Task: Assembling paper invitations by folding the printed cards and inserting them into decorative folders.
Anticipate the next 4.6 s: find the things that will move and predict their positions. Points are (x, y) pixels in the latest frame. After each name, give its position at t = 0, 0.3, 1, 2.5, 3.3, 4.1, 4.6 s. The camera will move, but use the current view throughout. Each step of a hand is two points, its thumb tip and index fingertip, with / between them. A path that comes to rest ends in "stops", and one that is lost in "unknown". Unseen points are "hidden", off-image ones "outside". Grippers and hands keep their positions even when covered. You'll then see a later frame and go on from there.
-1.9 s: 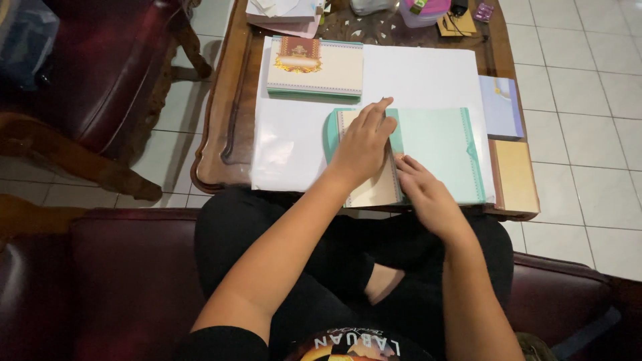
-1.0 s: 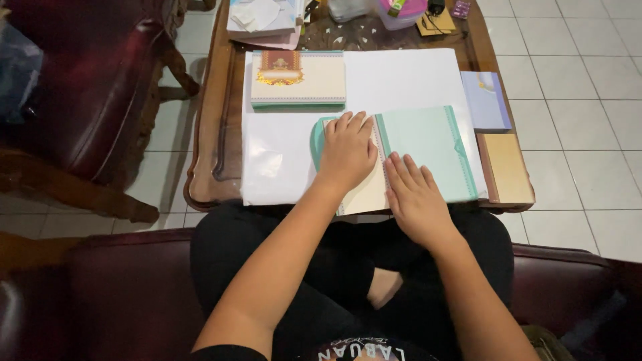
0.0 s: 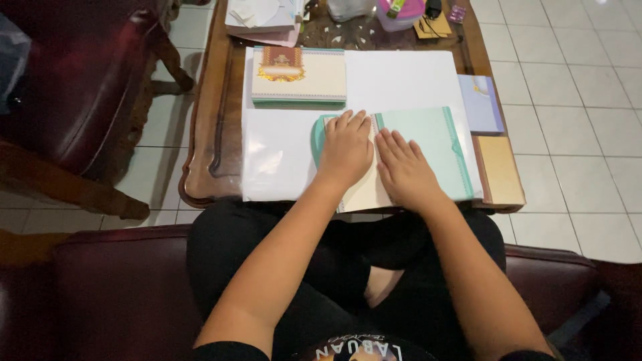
cream and mint invitation card: (359, 164) (359, 163) (361, 163) (302, 74) stops
cream and mint invitation card: (427, 150) (427, 150) (427, 150) (427, 150) (397, 161) (399, 153) (399, 151)
left hand: (366, 139)/(369, 121) (366, 139)/(368, 122) (383, 219)/(399, 174) (289, 103)/(264, 80) (411, 181)/(403, 145) (401, 146)/(405, 147) (398, 151)/(394, 147)
right hand: (378, 165)/(378, 138) (372, 151)/(373, 125) (406, 155)/(397, 133) (335, 85)/(351, 75) (454, 167)/(474, 157) (461, 190)/(441, 156) (466, 189)/(479, 156)

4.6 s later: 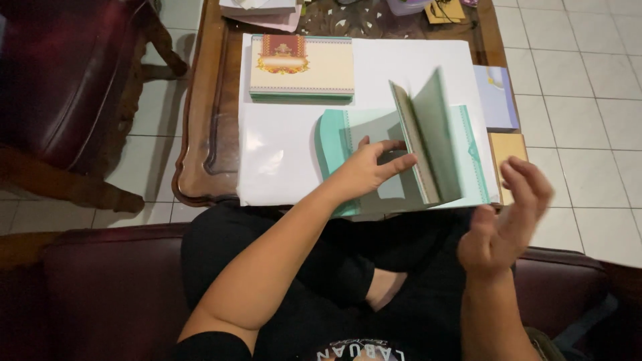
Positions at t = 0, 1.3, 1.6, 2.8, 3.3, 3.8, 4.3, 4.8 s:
cream and mint invitation card: (409, 152) (377, 163) (382, 162) (380, 162) (381, 161) (382, 163) (386, 129) (371, 152)
left hand: (412, 157)/(404, 148) (384, 136)/(410, 118) (395, 134)/(404, 111) (393, 133)/(402, 111) (398, 134)/(408, 117) (399, 196)/(415, 152) (362, 99)/(356, 96) (373, 145)/(381, 125)
right hand: (490, 205)/(506, 168) (407, 186)/(408, 156) (415, 155)/(401, 132) (417, 182)/(411, 153) (418, 156)/(418, 128) (450, 153)/(463, 125) (484, 145)/(463, 127) (419, 169)/(428, 137)

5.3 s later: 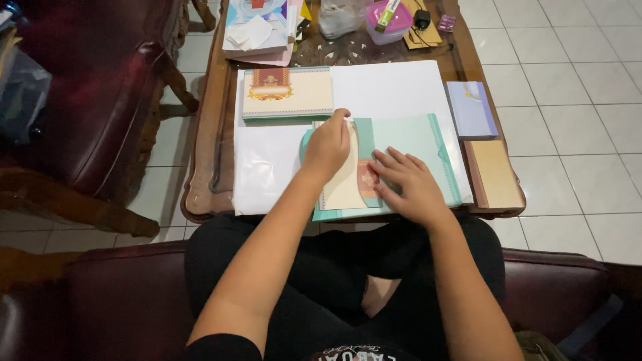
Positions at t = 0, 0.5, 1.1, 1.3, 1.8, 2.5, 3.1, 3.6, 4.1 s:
cream and mint invitation card: (347, 165) (348, 165) (345, 165) (347, 164) (344, 165) (359, 159) (348, 168) stops
left hand: (343, 123)/(348, 116) (356, 139)/(362, 132) (352, 142)/(355, 137) (356, 153)/(357, 134) (340, 148)/(353, 138) (359, 167)/(380, 154) (366, 171)/(367, 148) (366, 168)/(363, 142) (368, 164)/(364, 136)
right hand: (375, 187)/(368, 164) (374, 152)/(364, 130) (381, 192)/(370, 166) (380, 159)/(366, 133) (361, 204)/(369, 177) (396, 184)/(399, 167) (377, 190)/(386, 167) (378, 154)/(367, 133) (381, 177)/(370, 154)

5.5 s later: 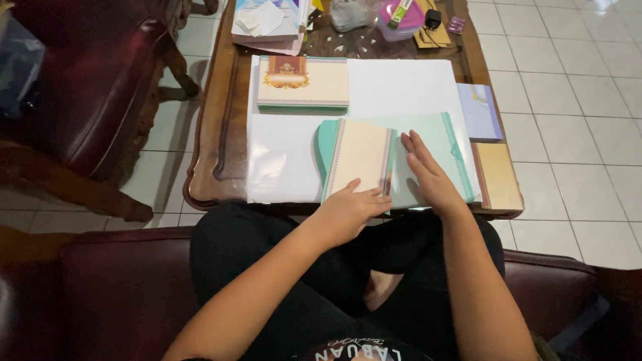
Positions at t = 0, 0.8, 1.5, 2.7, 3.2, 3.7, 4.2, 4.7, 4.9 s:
cream and mint invitation card: (361, 163) (377, 170) (380, 159) (315, 81) (311, 82) (306, 82) stops
cream and mint invitation card: (433, 150) (433, 150) (433, 150) (433, 150) (433, 150) (433, 150) (433, 150) (398, 158) (398, 159)
left hand: (366, 220)/(390, 207) (343, 139)/(347, 138) (344, 154)/(349, 143) (307, 108)/(281, 78) (299, 115)/(270, 83) (292, 110)/(274, 97) (326, 121)/(320, 105) (398, 194)/(408, 167) (403, 193)/(408, 167)
right hand: (412, 157)/(413, 132) (406, 167)/(401, 153) (428, 154)/(397, 157) (356, 95)/(356, 76) (333, 111)/(348, 96) (334, 111)/(346, 93) (394, 98)/(389, 83) (447, 180)/(467, 168) (445, 181)/(464, 169)

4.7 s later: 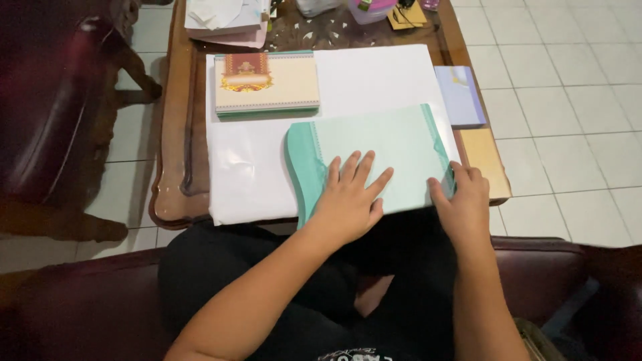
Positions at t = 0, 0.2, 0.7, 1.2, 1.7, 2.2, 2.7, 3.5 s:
cream and mint invitation card: (377, 164) (380, 166) (391, 154) (372, 155) (374, 159) (375, 161) (344, 168) (351, 177)
left hand: (381, 201)/(390, 170) (386, 199)/(390, 170) (388, 177)/(388, 172) (380, 166)/(384, 178) (376, 164)/(379, 181) (379, 169)/(378, 172) (340, 160)/(305, 121) (365, 131)/(369, 113)
right hand: (432, 179)/(452, 164) (430, 181)/(449, 166) (409, 206)/(417, 181) (386, 211)/(388, 188) (405, 175)/(397, 155) (440, 178)/(429, 145) (379, 188)/(380, 158) (380, 193)/(383, 162)

